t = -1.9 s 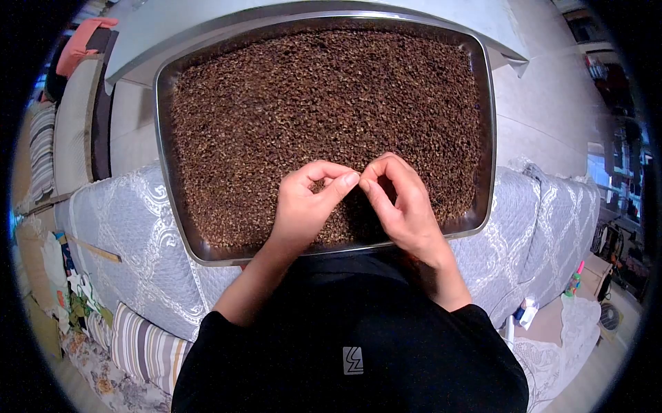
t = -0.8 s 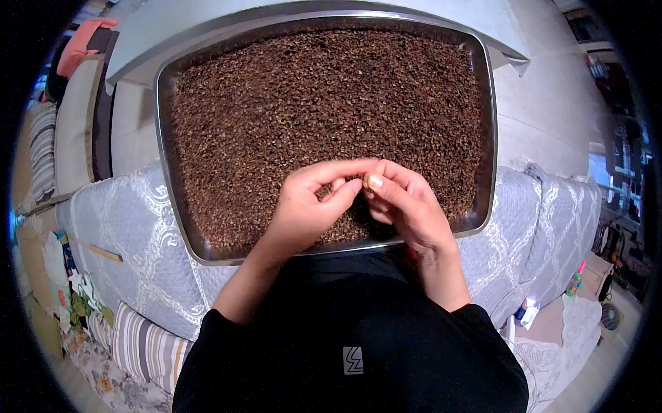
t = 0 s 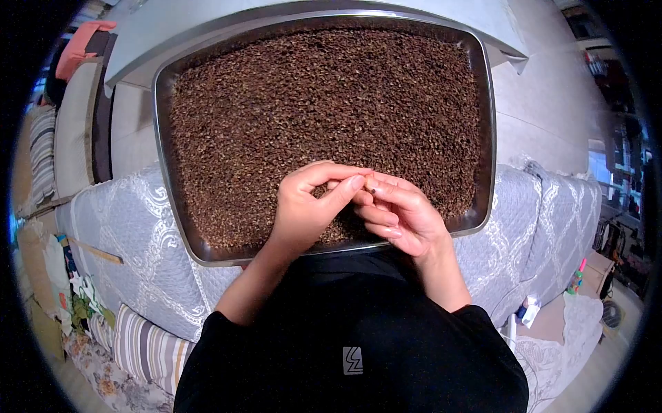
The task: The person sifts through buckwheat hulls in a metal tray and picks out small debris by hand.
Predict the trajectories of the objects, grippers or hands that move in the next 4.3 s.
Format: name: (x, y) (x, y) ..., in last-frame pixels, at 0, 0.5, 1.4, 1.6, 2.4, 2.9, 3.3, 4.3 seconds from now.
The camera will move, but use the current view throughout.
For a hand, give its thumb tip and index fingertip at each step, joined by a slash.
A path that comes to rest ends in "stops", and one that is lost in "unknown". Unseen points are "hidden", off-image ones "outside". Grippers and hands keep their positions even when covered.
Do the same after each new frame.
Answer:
handful of dark debris bits: hidden (294, 206) (285, 208) (288, 209) (300, 213) (308, 217) (285, 210) (303, 209)
small brown hull piece: hidden hidden (393, 155) (403, 155) (366, 196) hidden hidden hidden
left hand: (354, 179)/(362, 167) (300, 177)/(302, 191) (283, 159)/(296, 186) (333, 180)/(352, 170) (358, 188)/(363, 192) (330, 185)/(332, 201) (290, 189)/(287, 204) (312, 166)/(315, 202)
right hand: (372, 179)/(361, 186) (412, 175)/(396, 160) (393, 158)/(395, 157) (405, 162)/(394, 163) (360, 206)/(360, 186) (420, 157)/(407, 156) (399, 178)/(401, 163) (424, 155)/(405, 140)

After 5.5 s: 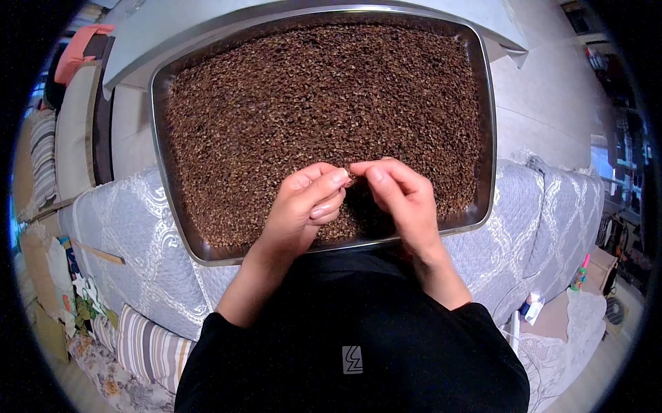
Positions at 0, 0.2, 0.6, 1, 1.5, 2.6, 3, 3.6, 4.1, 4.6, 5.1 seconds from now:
small brown hull with stem: (350, 174) (349, 189) (357, 174) (353, 173) (347, 177) (355, 179) (370, 183) (350, 187) hidden hidden hidden
left hand: (337, 173)/(345, 181) (338, 177)/(347, 187) (332, 172)/(340, 170) (342, 181)/(341, 171) (332, 178)/(334, 178) (344, 178)/(342, 182) (337, 182)/(340, 184) (344, 188)/(341, 187) (257, 175)/(266, 189) (267, 167)/(273, 203) (330, 171)/(340, 155)
right hand: (371, 173)/(355, 168) (372, 171)/(355, 156) (370, 170)/(362, 169) (361, 174)/(355, 176) (357, 181)/(357, 173) (357, 188)/(364, 179) (372, 183)/(367, 172) (353, 191)/(353, 181) (406, 175)/(408, 167) (378, 117)/(380, 111) (369, 151)/(375, 146)

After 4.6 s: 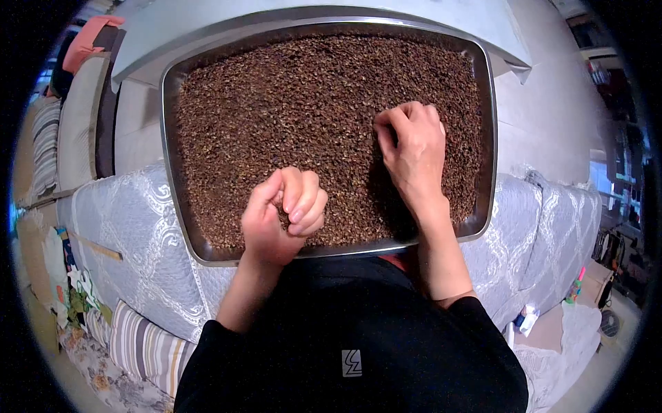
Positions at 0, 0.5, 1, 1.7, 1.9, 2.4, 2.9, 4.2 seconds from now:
handful of dark debris bits: (281, 213) hidden hidden (298, 195) hidden hidden hidden hidden
left hand: (280, 170)/(284, 206) (340, 177)/(350, 163) (340, 175)/(351, 170) (300, 157)/(312, 168) (308, 160)/(319, 168) (316, 166)/(332, 157) (340, 167)/(359, 165) (293, 134)/(303, 126)
right hand: (386, 128)/(389, 122) (378, 161)/(384, 156) (345, 191)/(357, 183) (405, 171)/(409, 164) (403, 162)/(408, 156) (388, 151)/(397, 151) (358, 176)/(355, 176) (453, 156)/(450, 149)

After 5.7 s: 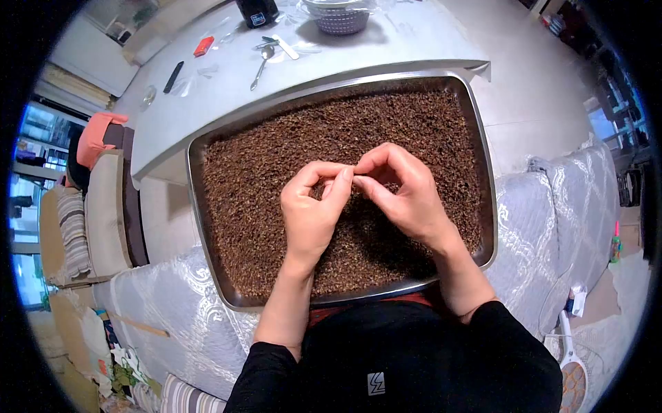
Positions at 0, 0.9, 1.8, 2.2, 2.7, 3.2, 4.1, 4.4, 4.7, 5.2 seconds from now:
left hand: (349, 172)/(350, 170) (337, 182)/(343, 179) (294, 171)/(299, 192) (284, 160)/(297, 171) (296, 158)/(314, 156) (298, 167)/(315, 174) (306, 173)/(321, 182) (328, 181)/(349, 192) (271, 166)/(278, 191) (256, 168)/(265, 202)
right hand: (360, 181)/(365, 169) (355, 186)/(350, 193) (383, 180)/(391, 200) (390, 156)/(382, 149) (384, 160)/(386, 154) (393, 141)/(390, 148) (376, 165)/(369, 154) (348, 189)/(336, 185) (329, 192)/(319, 166) (394, 134)/(391, 144)

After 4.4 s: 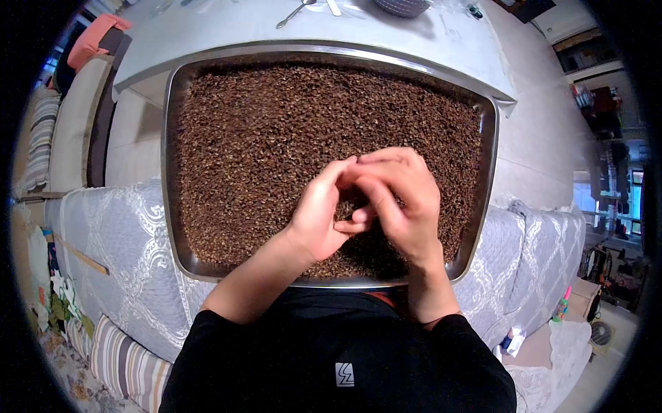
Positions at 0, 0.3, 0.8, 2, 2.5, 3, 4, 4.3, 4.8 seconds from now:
left hand: (347, 157)/(368, 178) (289, 119)/(291, 152) (270, 114)/(271, 161) (351, 176)/(351, 222) (358, 179)/(356, 223) (365, 180)/(359, 223) unknown
right hand: (371, 176)/(362, 168) (341, 169)/(342, 137) (430, 134)/(421, 142) (428, 184)/(432, 176) (455, 190)/(452, 179) (426, 198)/(431, 192) (415, 200)/(420, 191) (429, 192)/(425, 194) (415, 201)/(412, 201)

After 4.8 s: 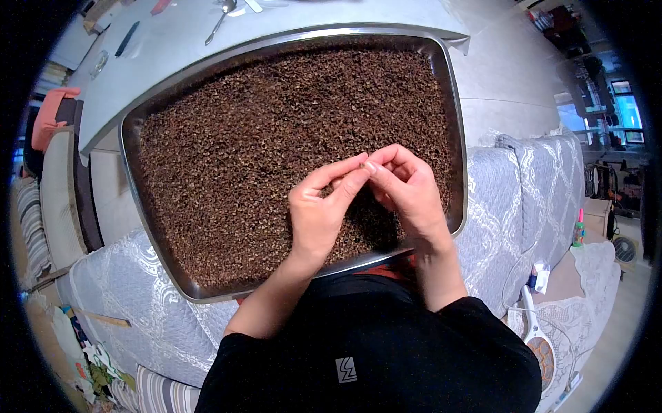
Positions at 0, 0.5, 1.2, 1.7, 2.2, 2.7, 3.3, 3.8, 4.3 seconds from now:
left hand: (358, 173)/(359, 159) (354, 174)/(359, 177) (362, 176)/(373, 178) (317, 174)/(325, 179) (313, 173)/(320, 185) (326, 172)/(345, 170) (355, 172)/(360, 155) (347, 169)/(353, 173) (284, 147)/(303, 195)
right hand: (369, 166)/(367, 167) (359, 177)/(356, 162) (359, 197)/(352, 169) (399, 167)/(406, 156) (397, 154)/(386, 150) (392, 158)/(387, 157) (382, 160)/(374, 160) (364, 183)/(369, 186) (412, 135)/(424, 124)

